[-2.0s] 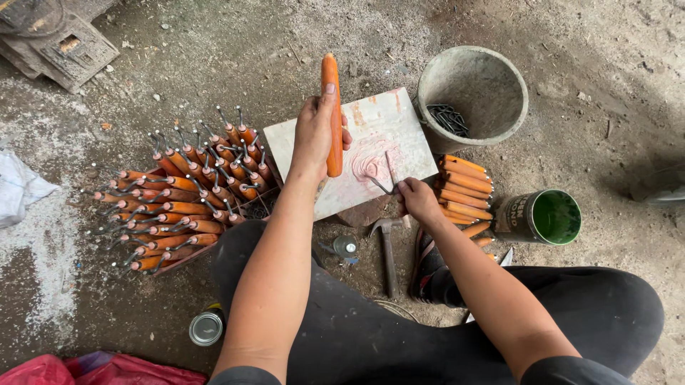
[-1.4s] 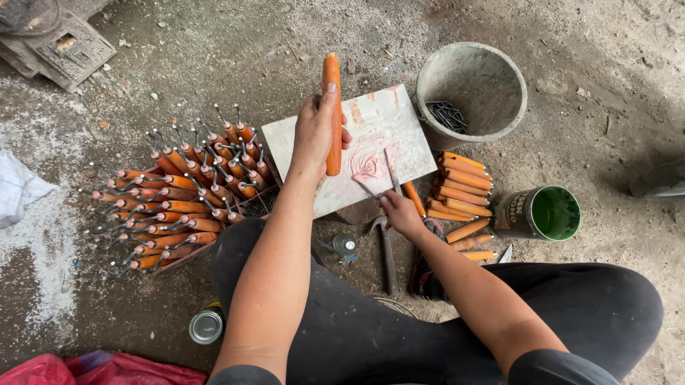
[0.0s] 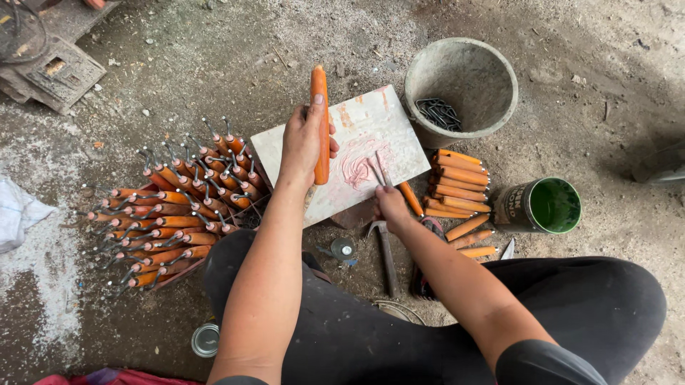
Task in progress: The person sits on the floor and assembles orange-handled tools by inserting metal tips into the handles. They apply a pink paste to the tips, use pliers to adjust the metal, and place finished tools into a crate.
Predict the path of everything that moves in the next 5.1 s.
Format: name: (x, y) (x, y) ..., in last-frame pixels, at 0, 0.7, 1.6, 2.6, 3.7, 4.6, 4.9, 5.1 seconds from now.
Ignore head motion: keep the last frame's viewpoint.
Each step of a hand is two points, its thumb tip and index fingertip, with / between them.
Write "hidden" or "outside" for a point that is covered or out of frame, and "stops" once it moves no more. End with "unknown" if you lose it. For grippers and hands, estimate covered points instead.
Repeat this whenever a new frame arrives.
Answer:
orange wooden handle: (320, 125) (322, 125) (319, 125) (357, 155) (376, 184) (349, 156) stops
bent metal hook tip: (377, 175) (372, 187) (387, 176) (431, 149) (419, 185) (401, 158) (404, 163) (409, 164)
left hand: (317, 96)/(323, 114) (320, 96)/(325, 116) (320, 99)/(323, 115) (370, 167)/(360, 142) (390, 198)/(387, 172) (371, 165)/(355, 145) stops
right hand: (378, 187)/(375, 195) (380, 202)/(383, 200) (393, 193)/(402, 194) (443, 167)/(439, 181) (424, 198)/(432, 197) (408, 178)/(402, 186) (412, 183)/(404, 193) (417, 183)/(410, 194)

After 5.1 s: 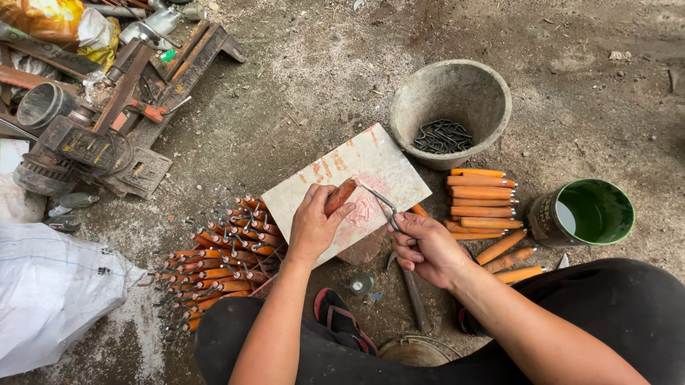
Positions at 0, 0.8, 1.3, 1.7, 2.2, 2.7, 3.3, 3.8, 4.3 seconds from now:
orange wooden handle: (333, 203) (329, 214) (342, 222) (344, 226) (338, 220) (333, 210) (327, 210) (335, 211) (326, 224)
bent metal hook tip: (386, 202) (403, 197) (384, 217) (385, 221) (393, 210) (409, 189) (381, 201) (383, 201) (401, 208)
left hand: (352, 207)/(334, 191) (350, 220)/(340, 199) (356, 232)/(350, 209) (360, 237)/(354, 213) (355, 228)/(346, 207) (348, 218)/(334, 197) (348, 219)/(333, 198) (355, 217)/(337, 199) (347, 234)/(343, 210)
right hand: (399, 218)/(393, 231) (415, 213)/(422, 211) (390, 230)/(401, 228) (393, 235)/(405, 231) (412, 227)/(420, 223) (423, 210)/(428, 223) (394, 218)/(396, 233) (389, 223)/(390, 236) (418, 226)/(427, 227)

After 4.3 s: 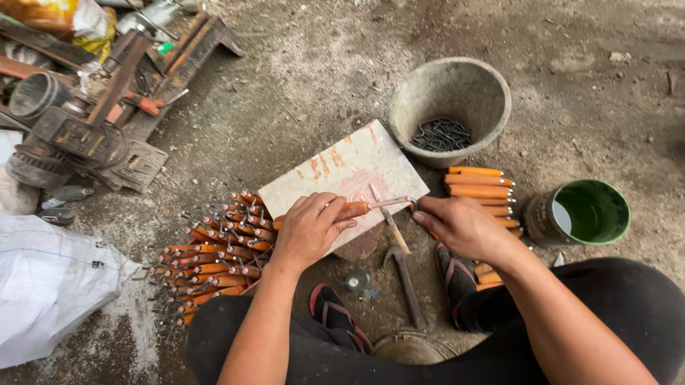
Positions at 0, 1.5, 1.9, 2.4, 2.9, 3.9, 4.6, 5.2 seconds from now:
orange wooden handle: (324, 215) (352, 243) (340, 248) (351, 240) (350, 240) (299, 231) (300, 226) (309, 209)
bent metal hook tip: (401, 200) (388, 227) (387, 220) (384, 223) (388, 217) (400, 195) (391, 228) (365, 190)
left hand: (346, 225)/(342, 201) (366, 241)/(369, 233) (349, 240)/(353, 243) (353, 234)/(357, 233) (357, 242)/(361, 235) (316, 220)/(310, 229) (309, 212)/(304, 215) (319, 206)/(314, 195)
right hand: (417, 218)/(427, 219) (401, 234)/(399, 227) (408, 228)/(409, 221) (392, 234)/(396, 229) (401, 225)/(404, 219) (414, 208)/(411, 210) (400, 238)/(401, 244) (382, 207)/(381, 218)

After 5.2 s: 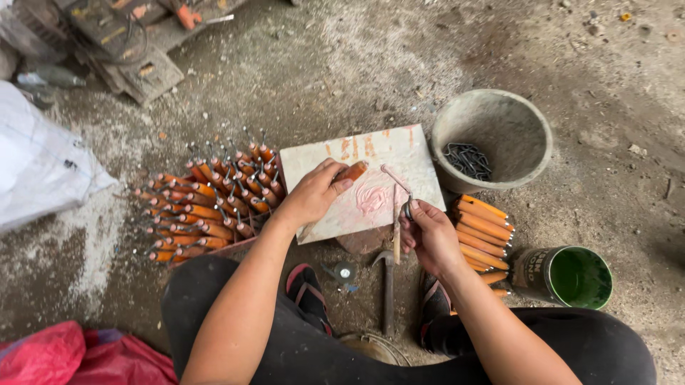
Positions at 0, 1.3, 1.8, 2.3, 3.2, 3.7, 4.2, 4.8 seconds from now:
orange wooden handle: (338, 182) (353, 196) (363, 206) (356, 223) (352, 202) (373, 204) (374, 199) (364, 167)
bent metal hook tip: (401, 183) (423, 196) (406, 213) (414, 218) (390, 176) (404, 172) (398, 166) (366, 124)
left hand: (350, 183)/(346, 171) (367, 205)/(373, 185) (377, 217)/(378, 199) (374, 226)/(375, 215) (360, 201)/(366, 195) (383, 206)/(384, 192) (389, 206)/(378, 185) (379, 171)/(358, 157)
right hand: (412, 205)/(407, 216) (436, 214)/(444, 214) (408, 227)/(419, 224) (440, 232)/(433, 219) (437, 185)/(449, 150) (412, 203)/(400, 188) (411, 208)/(403, 190) (415, 201)/(408, 186)

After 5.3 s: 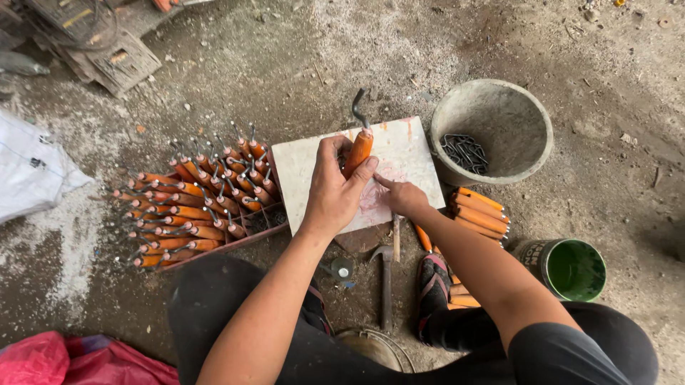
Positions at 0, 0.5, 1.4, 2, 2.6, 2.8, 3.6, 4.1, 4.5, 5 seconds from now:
orange wooden handle: (355, 158) (356, 192) (374, 241) (326, 212) (337, 207) (340, 208) (363, 209) (340, 201) (337, 200) (356, 202)
bent metal hook tip: (358, 109) (372, 114) (439, 202) (415, 178) (393, 175) (390, 173) (376, 185) (401, 171) stops
left hand: (373, 161)/(349, 145) (359, 165)/(364, 157) (404, 231)/(404, 227) (347, 189)/(337, 190) (350, 162)/(351, 179) (360, 169)/(354, 179) (360, 166)/(369, 164) (343, 163)/(343, 154) (340, 159)/(342, 158) (375, 205)/(359, 188)
right hand: (385, 197)/(376, 174) (414, 182)/(407, 160) (456, 223)/(470, 221) (424, 186)/(429, 196) (403, 174)/(409, 176) (397, 174)/(410, 170) (378, 194)/(380, 178) (381, 205)/(387, 200) (377, 211)/(385, 207) (423, 202)/(418, 199)

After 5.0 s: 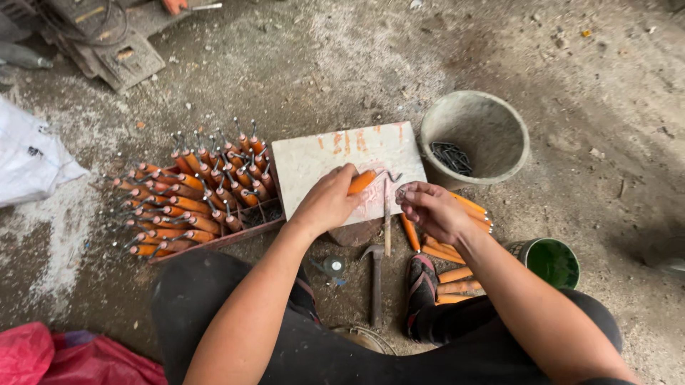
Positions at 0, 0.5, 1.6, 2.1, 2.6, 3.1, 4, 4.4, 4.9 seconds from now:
orange wooden handle: (347, 190) (367, 207) (354, 208) (375, 203) (378, 198) (380, 199) (385, 200) (387, 206) (381, 221)
small metal ferrule ring: (401, 196) (412, 199) (409, 205) (403, 193) (396, 191) (403, 190) (405, 182) (408, 191) (399, 179)
left hand: (364, 193)/(350, 178) (388, 218)/(384, 191) (383, 220)/(392, 200) (393, 215)/(390, 190) (392, 214)/(394, 191) (396, 211)/(393, 190) (404, 212)/(391, 167) (405, 217)/(407, 181) (402, 213)/(397, 174)
right hand: (408, 195)/(403, 193) (420, 203)/(418, 196) (412, 213)/(415, 203) (431, 202)/(425, 189) (418, 225)/(416, 189) (413, 224)/(413, 187) (421, 223)/(428, 183) (419, 222)/(420, 186) (433, 213)/(419, 185)

